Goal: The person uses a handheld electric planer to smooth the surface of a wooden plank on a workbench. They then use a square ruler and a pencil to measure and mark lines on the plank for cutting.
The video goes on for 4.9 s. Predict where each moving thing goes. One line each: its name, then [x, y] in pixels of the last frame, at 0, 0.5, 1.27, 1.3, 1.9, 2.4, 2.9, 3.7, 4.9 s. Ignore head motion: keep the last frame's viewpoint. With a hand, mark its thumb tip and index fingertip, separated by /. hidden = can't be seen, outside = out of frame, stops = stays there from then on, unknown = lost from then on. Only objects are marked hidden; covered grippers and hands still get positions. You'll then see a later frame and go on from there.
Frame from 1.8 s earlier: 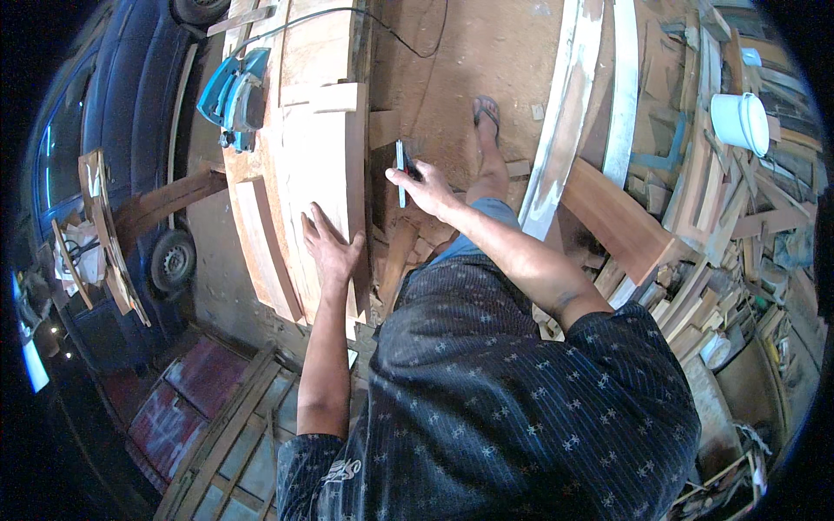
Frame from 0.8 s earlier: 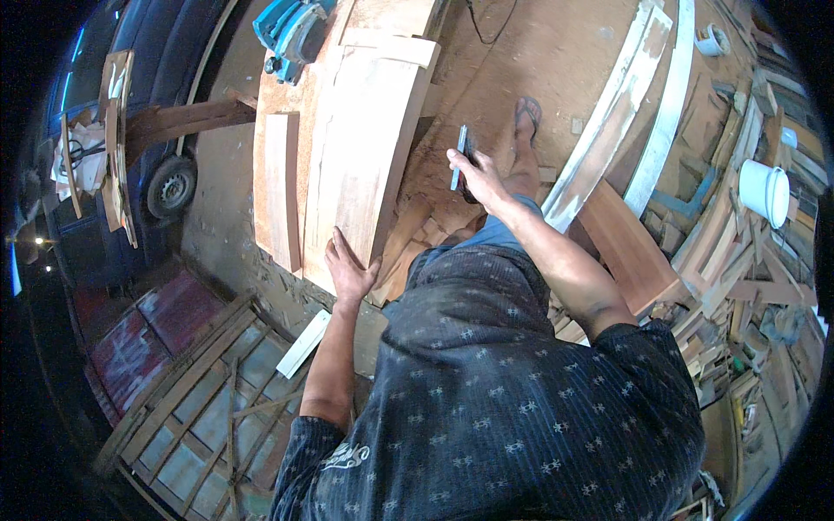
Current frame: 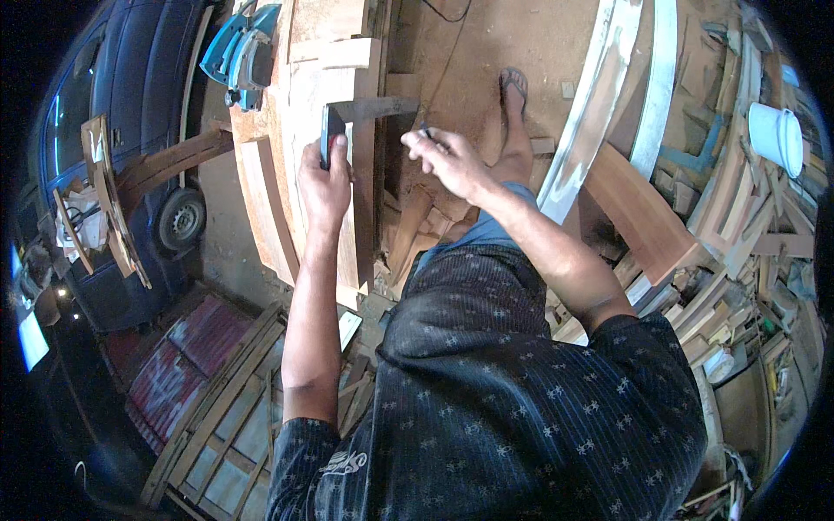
metal try square with red handle: [352, 112] [361, 113] [361, 112] [361, 112] [360, 113] [361, 112] [361, 111] [362, 112] [360, 82]
blue pencil: [426, 134] [453, 129] [442, 130] [442, 130] [436, 124] [432, 118] [411, 86] [403, 84] [435, 74]
left hand: [341, 143]/[343, 146] [352, 137]/[343, 148] [354, 134]/[342, 143] [354, 134]/[342, 142] [355, 136]/[342, 146] [353, 134]/[342, 143] [353, 133]/[342, 144] [355, 133]/[345, 147] [355, 102]/[344, 118]
right hand: [410, 140]/[403, 145] [432, 131]/[429, 143] [421, 131]/[419, 144] [420, 131]/[419, 144] [416, 129]/[414, 139] [421, 101]/[404, 121] [413, 73]/[400, 86] [390, 85]/[391, 88] [439, 63]/[430, 71]

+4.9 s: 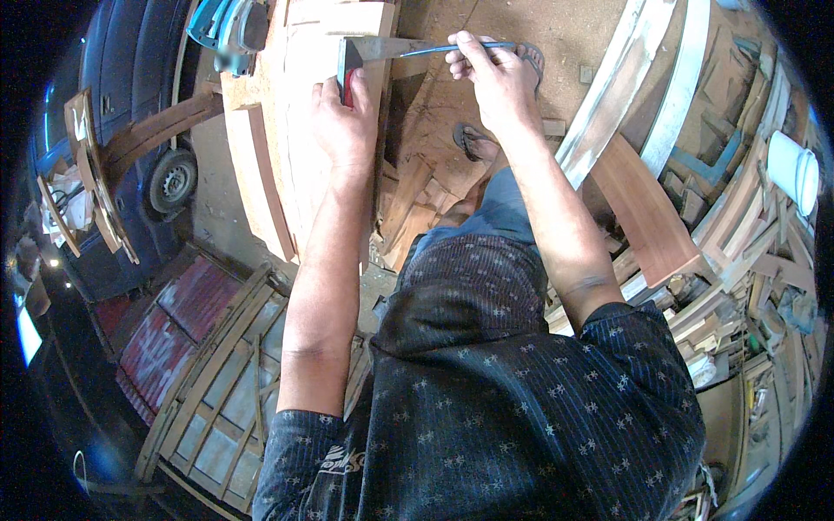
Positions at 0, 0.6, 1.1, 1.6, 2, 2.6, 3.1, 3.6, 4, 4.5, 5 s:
metal try square with red handle: [367, 49] [367, 49] [369, 48] [385, 110] [362, 137] [352, 153] [348, 220] [363, 217] [365, 227] stops
blue pencil: [456, 48] [412, 26] [434, 32] [459, 86] [389, 128] [348, 123] [319, 199] [325, 198] [320, 222] [317, 226] [315, 228]
left hand: [360, 72]/[345, 89] [359, 73]/[345, 90] [360, 72]/[345, 86] [381, 139]/[376, 147] [395, 170]/[389, 150] [419, 134]/[446, 121] [331, 156]/[353, 221] [333, 180]/[361, 221] [327, 204]/[357, 218] [321, 202]/[352, 213] [320, 202]/[351, 217]
right hand: [463, 37]/[451, 44] [419, 15]/[405, 21] [426, 26]/[424, 30] [430, 75]/[427, 96] [363, 151]/[408, 149] [351, 141]/[358, 124] [331, 194]/[319, 187] [343, 192]/[339, 190] [340, 221]/[337, 213] [336, 221]/[333, 214] [333, 222]/[329, 214]

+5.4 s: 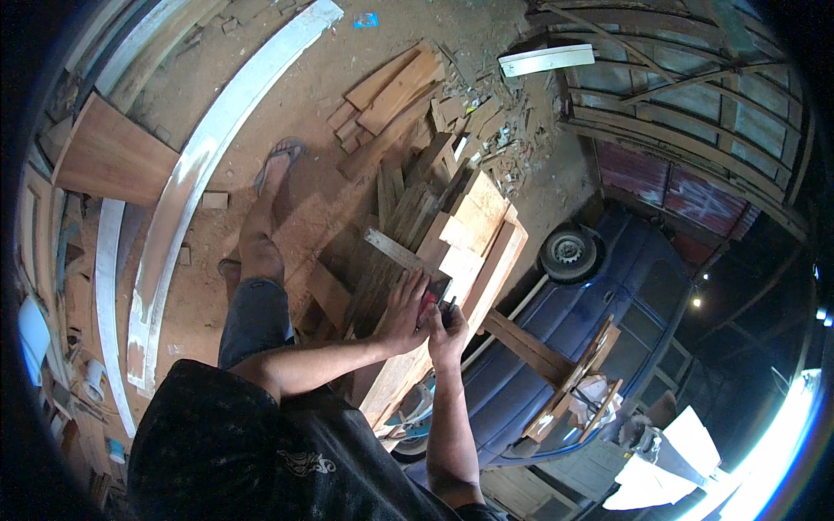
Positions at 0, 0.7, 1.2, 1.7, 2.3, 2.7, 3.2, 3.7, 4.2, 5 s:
blue pencil: [450, 310] [450, 311] [452, 310] [455, 310] [433, 237] [429, 246] [440, 277] [451, 306] stops
right hand: [434, 305]/[432, 308] [434, 304]/[432, 310] [434, 306]/[433, 305] [443, 302]/[441, 305] [425, 238]/[429, 236] [428, 253]/[440, 252] [428, 258]/[437, 258] [438, 299]/[441, 306] [435, 302]/[435, 312] [437, 301]/[435, 311]

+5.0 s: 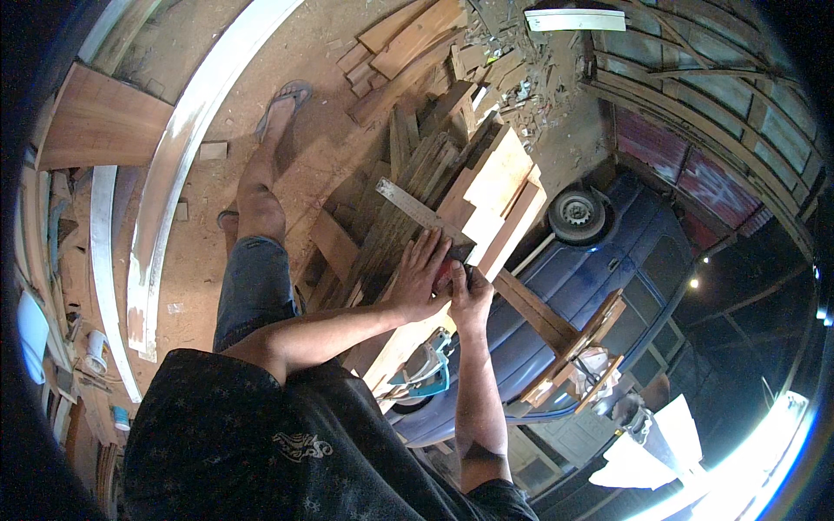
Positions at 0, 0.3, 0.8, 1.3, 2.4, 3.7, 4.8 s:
blue pencil: [468, 275] [469, 273] [468, 274] [469, 273] [468, 273] [454, 202] hidden
right hand: [455, 265]/[451, 275] [455, 265]/[454, 274] [457, 266]/[453, 277] [458, 265]/[453, 274] [458, 266]/[452, 274] [436, 205]/[444, 195] [487, 215]/[488, 211]

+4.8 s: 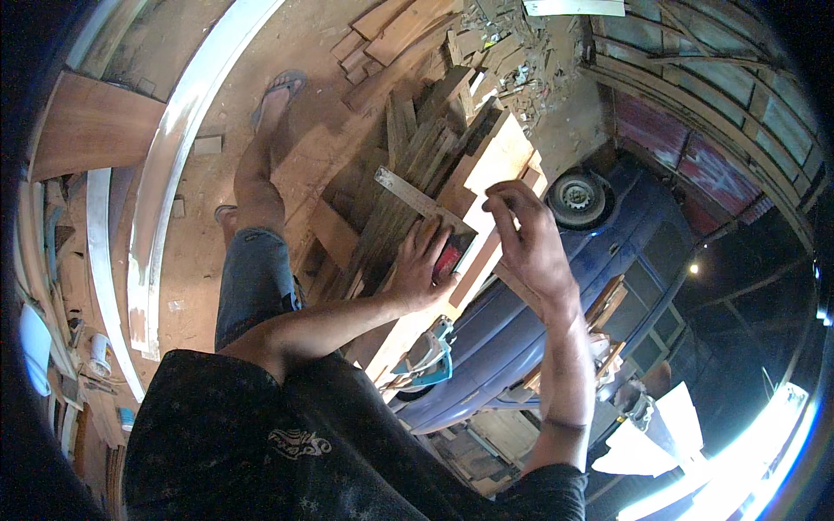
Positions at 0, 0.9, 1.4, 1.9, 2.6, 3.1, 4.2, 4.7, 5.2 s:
metal try square with red handle: [433, 211] [447, 193] [446, 192] [447, 192] [445, 190] [445, 191] [400, 196] [387, 228] [479, 319]
blue pencil: hidden [488, 247] [487, 246] [488, 247] [479, 161] [456, 159] hidden hidden hidden
left hand: [458, 275]/[445, 224] [467, 258]/[459, 207] [468, 257]/[460, 206] [467, 255]/[461, 205] [475, 256]/[463, 206] [476, 258]/[464, 206] [404, 262]/[399, 232] [362, 278]/[366, 248] [420, 364]/[444, 339]
right hand: [490, 206]/[490, 201] [476, 234]/[473, 239] [477, 235]/[472, 239] [478, 235]/[473, 239] [461, 154]/[468, 152] [444, 158]/[460, 157] [590, 481]/[574, 474] outside outside

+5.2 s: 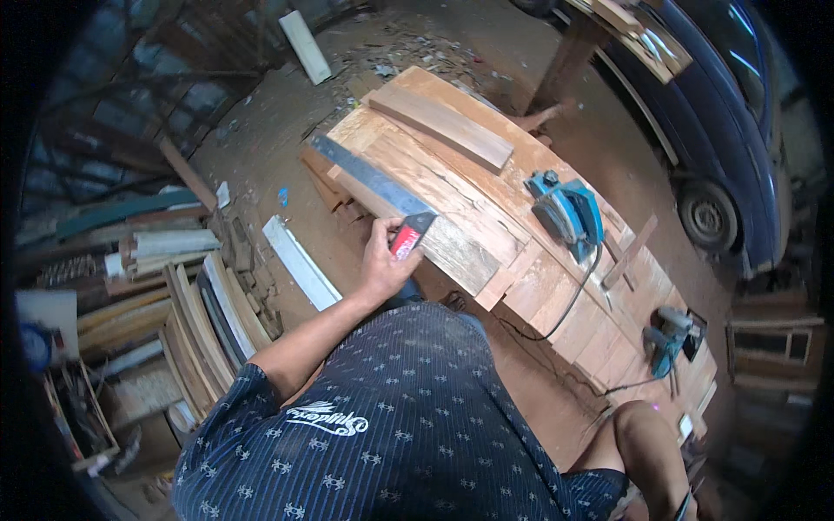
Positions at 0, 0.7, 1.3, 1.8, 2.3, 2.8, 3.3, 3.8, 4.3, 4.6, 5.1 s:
metal try square with red handle: [384, 190] [531, 241] [542, 337] [505, 345] [478, 288] [475, 254] [482, 254] [482, 254] [468, 249] [459, 233] [470, 244]
blue pencil: hidden [466, 316] [457, 369] [423, 363] [445, 335] [465, 309] [454, 302] [442, 294] [431, 286] [422, 285] [430, 278]
thick pale wooden plank: [424, 229] [418, 209] [464, 210] [452, 95] [445, 100] stops
blue electric planer: [567, 215] [567, 215] [567, 215] [567, 215] [567, 215] [567, 215] [576, 216] [602, 242] [599, 255] stops
left hand: [422, 250]/[401, 222] [428, 267]/[466, 229] [406, 205]/[445, 181] [438, 110]/[459, 87] [455, 162]/[473, 144] [424, 273]/[458, 267] [418, 287]/[460, 270] [417, 285]/[459, 270] [417, 278]/[462, 265] [415, 253]/[465, 234] [411, 265]/[458, 262]
right hand: outside [504, 286]/[501, 292] [502, 362]/[500, 363] [462, 367]/[461, 368] [440, 316]/[439, 313] [472, 290]/[473, 298] [598, 222]/[607, 216] [608, 262]/[614, 268] [434, 277]/[441, 283] [430, 275]/[433, 273] [439, 266]/[441, 265]

